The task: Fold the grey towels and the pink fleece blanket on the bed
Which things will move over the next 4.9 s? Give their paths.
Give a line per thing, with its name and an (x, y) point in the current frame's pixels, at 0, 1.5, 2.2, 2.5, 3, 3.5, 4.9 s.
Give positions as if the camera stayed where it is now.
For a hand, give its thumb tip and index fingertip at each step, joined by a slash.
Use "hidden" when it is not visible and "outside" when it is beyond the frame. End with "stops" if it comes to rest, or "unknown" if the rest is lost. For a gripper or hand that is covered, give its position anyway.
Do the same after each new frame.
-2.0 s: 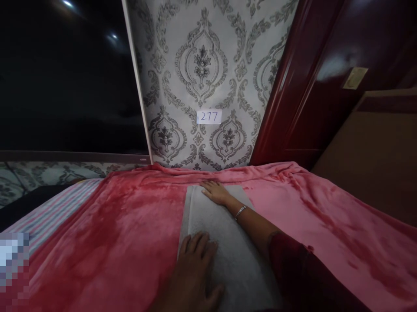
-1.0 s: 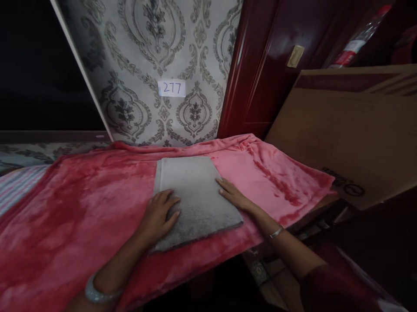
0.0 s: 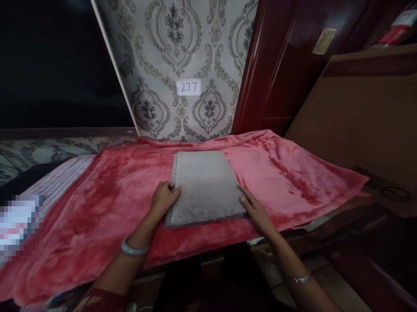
folded grey towel: (204, 185) (205, 186) (210, 191) stops
left hand: (178, 187)/(174, 189) (180, 185)/(168, 171) (182, 182)/(180, 171) (199, 177)/(197, 167) (190, 164)/(186, 158) (197, 181)/(194, 168) (198, 199)/(198, 182)
right hand: (240, 197)/(237, 186) (234, 201)/(236, 185) (240, 197)/(236, 186) (197, 234)/(185, 213) (197, 235)/(185, 215) (203, 218)/(193, 203) (211, 162)/(212, 155)

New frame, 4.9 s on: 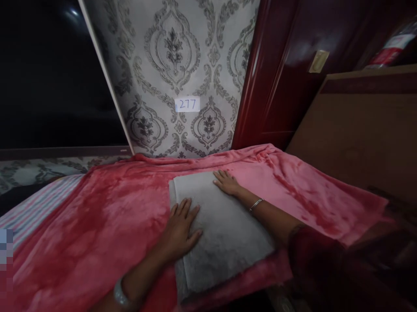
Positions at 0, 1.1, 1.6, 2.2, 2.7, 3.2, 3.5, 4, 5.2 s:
folded grey towel: (213, 225) (213, 225) (224, 222) (242, 237) (239, 235) (200, 229) stops
left hand: (199, 230)/(199, 208) (167, 235)/(188, 223) (189, 227)/(201, 219) (174, 224)/(183, 212) (148, 153)/(148, 154) (165, 190)/(163, 194) (161, 190)/(159, 193) (160, 190)/(158, 193) (216, 212)/(213, 195)
right hand: (213, 182)/(213, 173) (229, 291)/(210, 259) (220, 277)/(212, 238) (319, 291)/(295, 264) (299, 171)/(287, 170) (232, 194)/(228, 194) (233, 190)/(234, 182) (201, 211)/(202, 194) (229, 200)/(223, 190)

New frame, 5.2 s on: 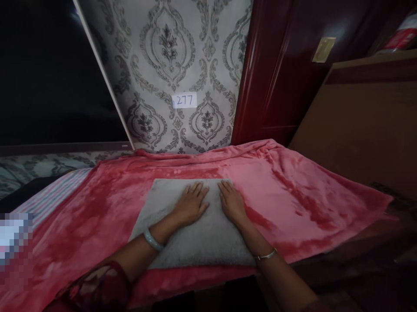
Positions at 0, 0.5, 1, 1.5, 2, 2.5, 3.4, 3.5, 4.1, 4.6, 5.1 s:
folded grey towel: (194, 220) (194, 220) (194, 220) (194, 220) (194, 220) (194, 220) (194, 220) (194, 220) (187, 223) (179, 221) (182, 223)
left hand: (208, 204)/(207, 189) (167, 191)/(164, 181) (196, 226)/(196, 205) (165, 235)/(163, 212) (186, 208)/(189, 192) (203, 200)/(199, 185) (153, 196)/(150, 188) (153, 196)/(150, 189) (153, 197)/(147, 187) (140, 190)/(132, 178) (145, 204)/(136, 189)
right hand: (222, 193)/(217, 184) (221, 194)/(217, 185) (217, 216)/(214, 199) (215, 225)/(212, 208) (224, 197)/(221, 181) (218, 199)/(218, 186) (219, 198)/(220, 185) (224, 197)/(227, 183) (229, 199)/(226, 190) (226, 178)/(225, 166) (224, 186)/(223, 175)

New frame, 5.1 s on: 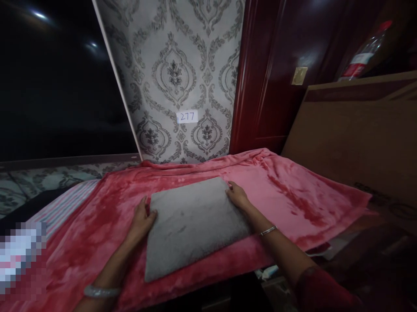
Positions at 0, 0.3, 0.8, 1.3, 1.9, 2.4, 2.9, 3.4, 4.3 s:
left hand: (155, 209)/(146, 196) (184, 205)/(180, 191) (187, 209)/(185, 196) (184, 207)/(184, 196) (204, 208)/(206, 196) (177, 204)/(172, 194) (205, 234)/(202, 214) (171, 242)/(168, 221) (187, 201)/(183, 190)
right hand: (226, 190)/(225, 181) (205, 191)/(206, 180) (201, 199)/(201, 188) (203, 197)/(199, 189) (214, 197)/(212, 187) stops

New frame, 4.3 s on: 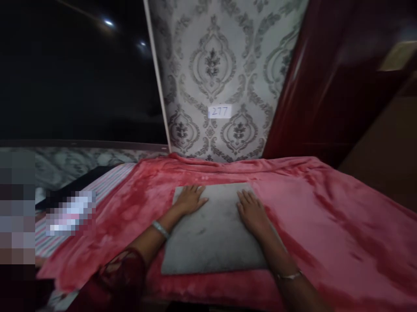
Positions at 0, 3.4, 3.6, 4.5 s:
folded grey towel: (215, 224) (226, 224) (226, 223) (223, 219)
left hand: (207, 200)/(205, 188) (204, 199)/(200, 198) (202, 200)/(201, 198) (200, 200)/(199, 191)
right hand: (239, 204)/(238, 194) (268, 215)/(269, 213) (269, 220)/(269, 212) (257, 226)/(264, 205)

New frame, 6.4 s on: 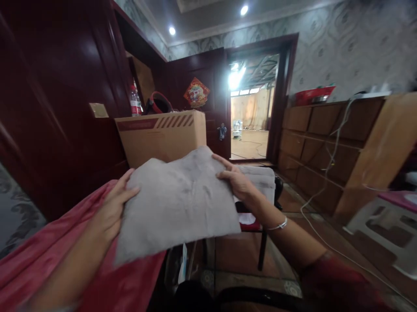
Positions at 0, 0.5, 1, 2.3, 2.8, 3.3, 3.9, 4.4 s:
folded grey towel: (177, 202) (246, 178) (245, 179) (243, 179) (248, 188) (248, 188) hidden hidden
left hand: (143, 188)/(134, 171) (218, 166)/(213, 158) (217, 168)/(212, 160) (217, 196)/(213, 170) unknown
right hand: (217, 177)/(211, 155) (267, 164)/(263, 155) (266, 165)/(263, 159) (253, 185)/(247, 161) (247, 188)/(238, 164) (203, 215)/(193, 199) outside outside

